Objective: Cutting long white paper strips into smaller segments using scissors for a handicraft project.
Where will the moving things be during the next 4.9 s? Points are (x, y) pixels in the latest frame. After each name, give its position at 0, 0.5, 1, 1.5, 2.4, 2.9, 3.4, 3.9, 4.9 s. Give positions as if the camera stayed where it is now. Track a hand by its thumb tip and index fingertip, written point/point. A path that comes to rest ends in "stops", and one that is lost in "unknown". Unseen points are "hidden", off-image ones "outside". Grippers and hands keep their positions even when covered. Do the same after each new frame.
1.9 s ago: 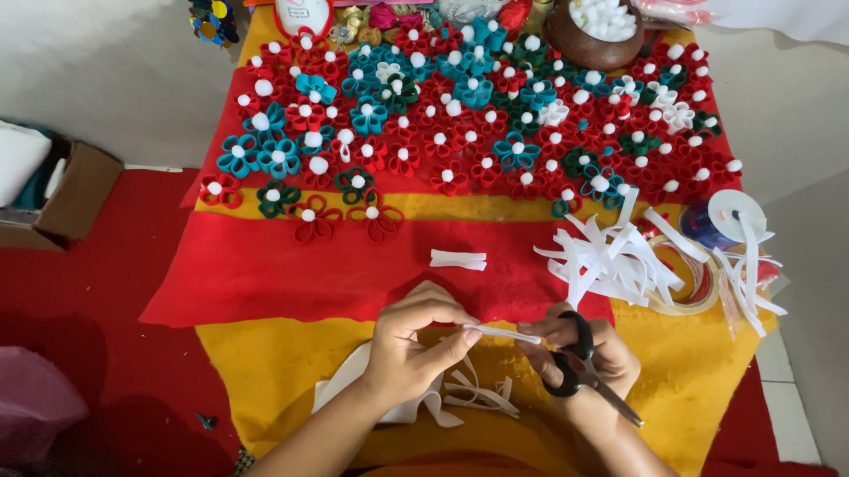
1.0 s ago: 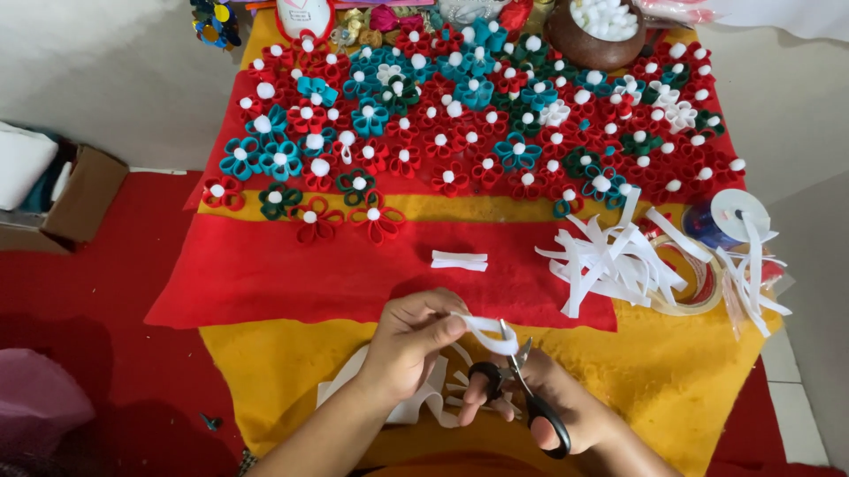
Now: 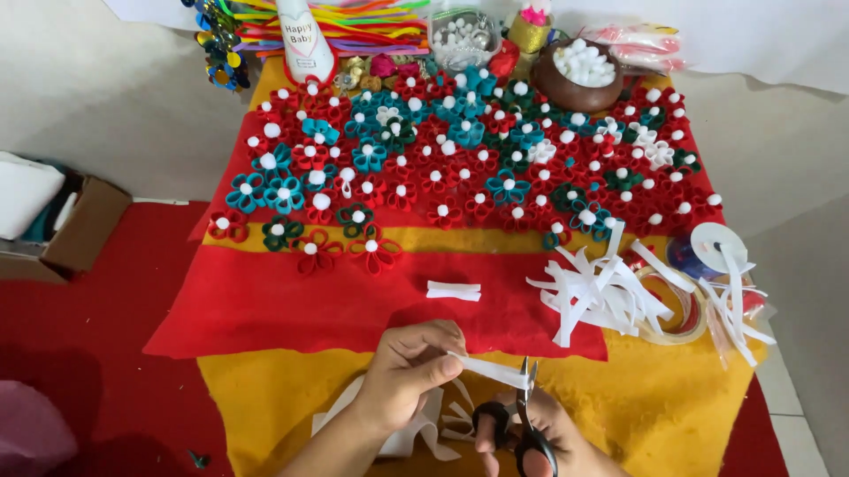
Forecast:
black-handled scissors: (521, 409) (528, 409) (527, 421) (585, 353) (630, 340) (646, 290) (750, 283) (584, 338) (523, 417)
white paper strip: (491, 370) (490, 370) (479, 367) (454, 304) (449, 300) (447, 311) stops
white paper strip: hidden hidden hidden hidden hidden (648, 262) (695, 260) (524, 386) (445, 332)
left hand: (460, 364)/(459, 357) (459, 365)/(458, 356) (452, 363)/(452, 354) (444, 311)/(441, 308) (426, 303)/(412, 275) (430, 311)/(426, 303) (431, 313)/(425, 305) (485, 397)/(510, 375) (452, 335)/(436, 293)
right hand: (541, 462)/(484, 451) (565, 459)/(501, 397) (551, 468)/(492, 464) (540, 368)/(544, 351) (626, 349)/(633, 338) (642, 304)/(664, 296) (712, 276)/(730, 274) (539, 375)/(544, 352) (481, 394)/(507, 374)

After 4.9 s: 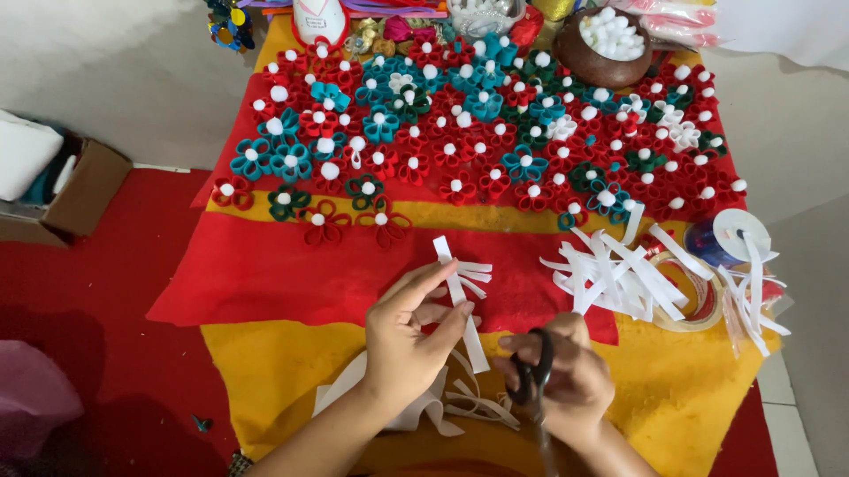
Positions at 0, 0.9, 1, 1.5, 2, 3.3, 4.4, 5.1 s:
black-handled scissors: (537, 391) (559, 371) (557, 366) (553, 360) (564, 346) (543, 378) (593, 387) (577, 356)
white paper strip: (460, 303) (496, 341) (495, 347) (486, 345) (482, 337) (498, 329) (510, 319) (506, 331)
left hand: (467, 308)/(453, 263) (501, 354)/(488, 355) (502, 355)/(490, 356) (507, 361)/(476, 328) (492, 343)/(481, 342) (476, 324)/(476, 315) (478, 324)/(486, 319) (469, 325)/(486, 332)
right hand: (493, 367)/(523, 348) (515, 343)/(543, 336) (512, 352)/(539, 336) (511, 350)/(531, 339) (514, 357)/(536, 331) (509, 363)/(536, 346) (538, 352)/(597, 343) (528, 345)/(569, 326)

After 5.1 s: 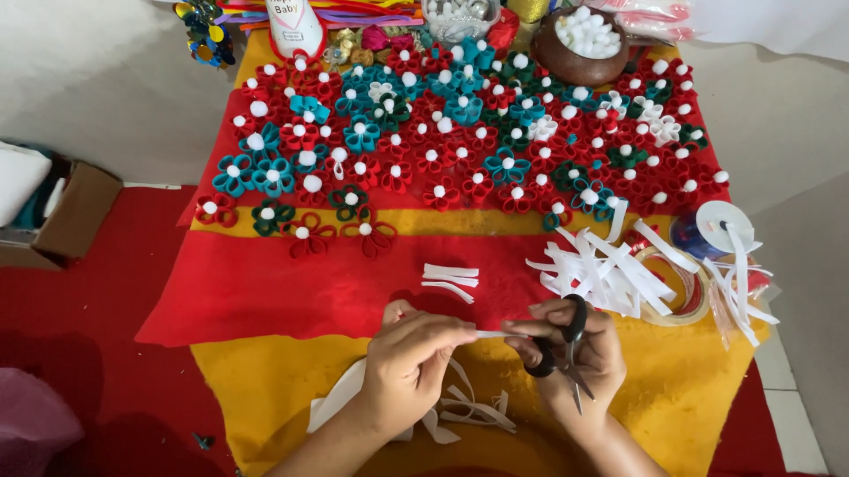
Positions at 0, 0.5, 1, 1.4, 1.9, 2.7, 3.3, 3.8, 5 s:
black-handled scissors: (566, 355) (569, 356) (593, 353) (520, 389) (517, 399) (516, 397) (528, 392) (525, 388) (702, 297)
white paper strip: (494, 334) (484, 341) (488, 331) (466, 318) (481, 349) (484, 346) (493, 352) (486, 344) (445, 277)
left hand: (455, 330)/(473, 336) (480, 347)/(460, 355) (467, 332)/(469, 329) (447, 326)/(450, 311) (467, 344)/(472, 331) (471, 346)/(473, 333) (472, 351)/(475, 339) (465, 346)/(466, 335) (423, 279)/(420, 281)
right hand: (518, 347)/(557, 325) (523, 349)/(561, 326) (537, 342)/(584, 321) (534, 443)/(483, 413) (569, 446)/(460, 429) (564, 447)/(457, 386) (566, 449)/(490, 429) (568, 446)/(505, 436) (684, 305)/(702, 298)

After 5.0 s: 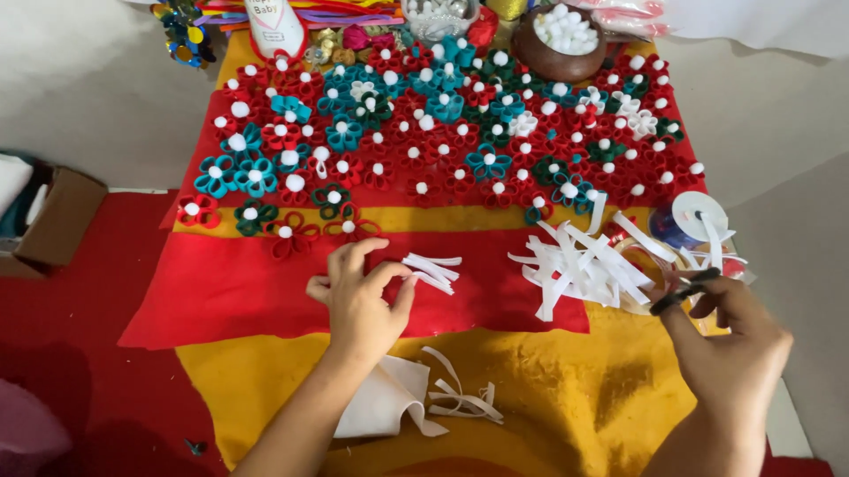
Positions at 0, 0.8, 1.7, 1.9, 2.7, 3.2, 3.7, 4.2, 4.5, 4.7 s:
black-handled scissors: (685, 290) (664, 263) (635, 282) (564, 337) (491, 417) (531, 376) (533, 360) (549, 350) (539, 362) (536, 366)
white paper strip: hidden (625, 245) (574, 267) (500, 313) (448, 318) (469, 344) (473, 352) (484, 340) (483, 341) (477, 345)
left hand: (409, 279)/(406, 281) (452, 315)/(442, 313) (477, 355)/(491, 327) (493, 373)/(515, 322) (460, 312)/(459, 283) (455, 348)/(463, 306) (460, 353)/(479, 345) (471, 346)/(495, 339) (480, 346)/(481, 336) (478, 342)/(480, 336)
right hand: (666, 299)/(684, 292) (657, 274)/(660, 261) (589, 296)/(605, 283) (519, 352)/(534, 338) (480, 398)/(482, 390) (486, 359)/(507, 352) (492, 345)/(506, 333) (501, 346)/(515, 331) (492, 342)/(509, 339) (497, 347)/(511, 337)

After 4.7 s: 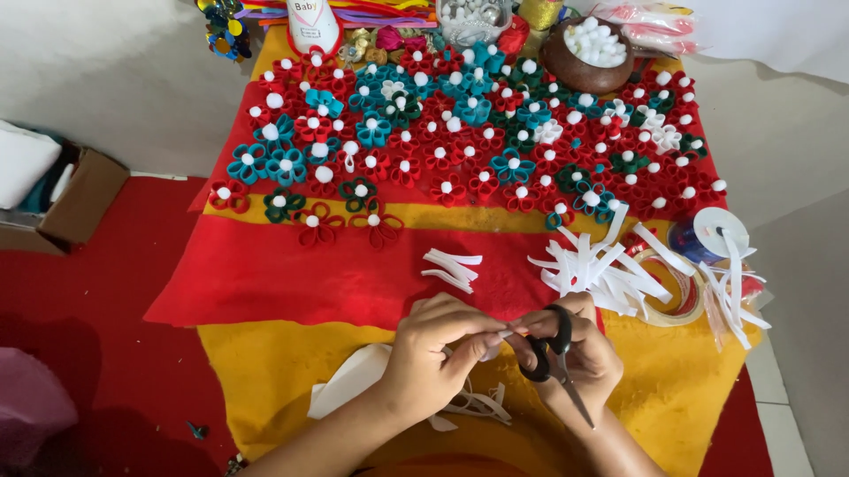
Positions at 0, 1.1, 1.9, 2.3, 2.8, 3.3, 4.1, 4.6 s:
black-handled scissors: (557, 362) (555, 338) (574, 349) (572, 351) (584, 351) (594, 342) (527, 368) (526, 369)
white paper strip: (499, 338) (496, 314) (497, 309) (504, 311) (506, 308) (505, 311) (499, 324) (501, 333)
left hand: (500, 336)/(503, 330) (478, 314)/(478, 305) (474, 314)/(474, 293) (474, 310)/(478, 306) (481, 320)/(476, 299) (466, 311)/(468, 305) (471, 317)/(472, 307) (474, 324)/(475, 316)
right hand: (518, 341)/(533, 333) (511, 331)/(533, 320) (524, 322)/(549, 325) (532, 321)/(554, 326) (537, 321)/(560, 322) (534, 320)/(561, 318) (580, 420)/(476, 398) (570, 425)/(475, 351)

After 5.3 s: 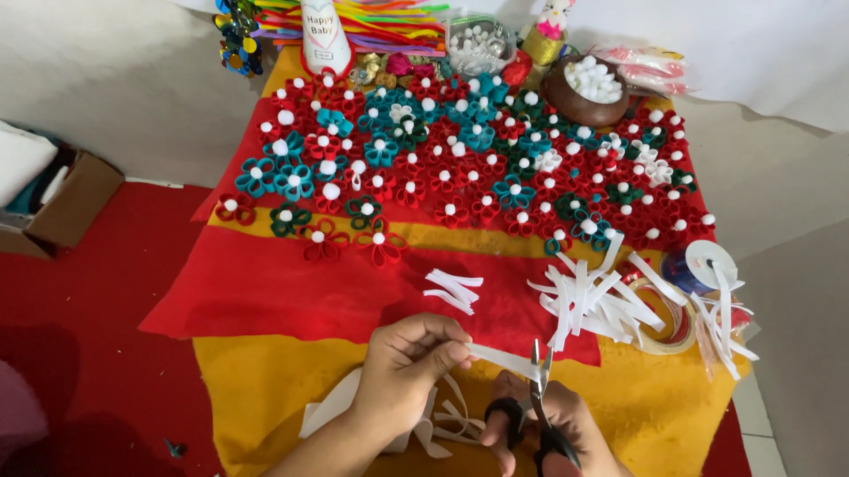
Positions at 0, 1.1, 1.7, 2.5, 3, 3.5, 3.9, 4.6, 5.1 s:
black-handled scissors: (536, 405) (678, 324) (627, 276) (519, 433) (538, 416) (545, 399) (555, 391) (553, 386) (531, 379)
white paper strip: (504, 359) (435, 302) stops
white paper strip: hidden hidden (600, 292) (483, 365) (495, 369) (504, 362) (494, 374) (490, 363) (486, 360)
left hand: (467, 349)/(467, 338) (412, 298)/(410, 277) (380, 280)/(375, 259) (478, 346)/(501, 366) (485, 374)/(512, 347) (495, 381)/(497, 359) (500, 385)/(492, 369) (494, 371)/(498, 357) (479, 361)/(492, 350)
right hand: (560, 460)/(486, 439) (661, 349)/(669, 338) (609, 290)/(613, 279) (492, 436)/(491, 416) (500, 391)/(515, 387) (510, 376)/(528, 371) (508, 382)/(528, 370) (488, 388)/(516, 362) (494, 370)/(510, 359)

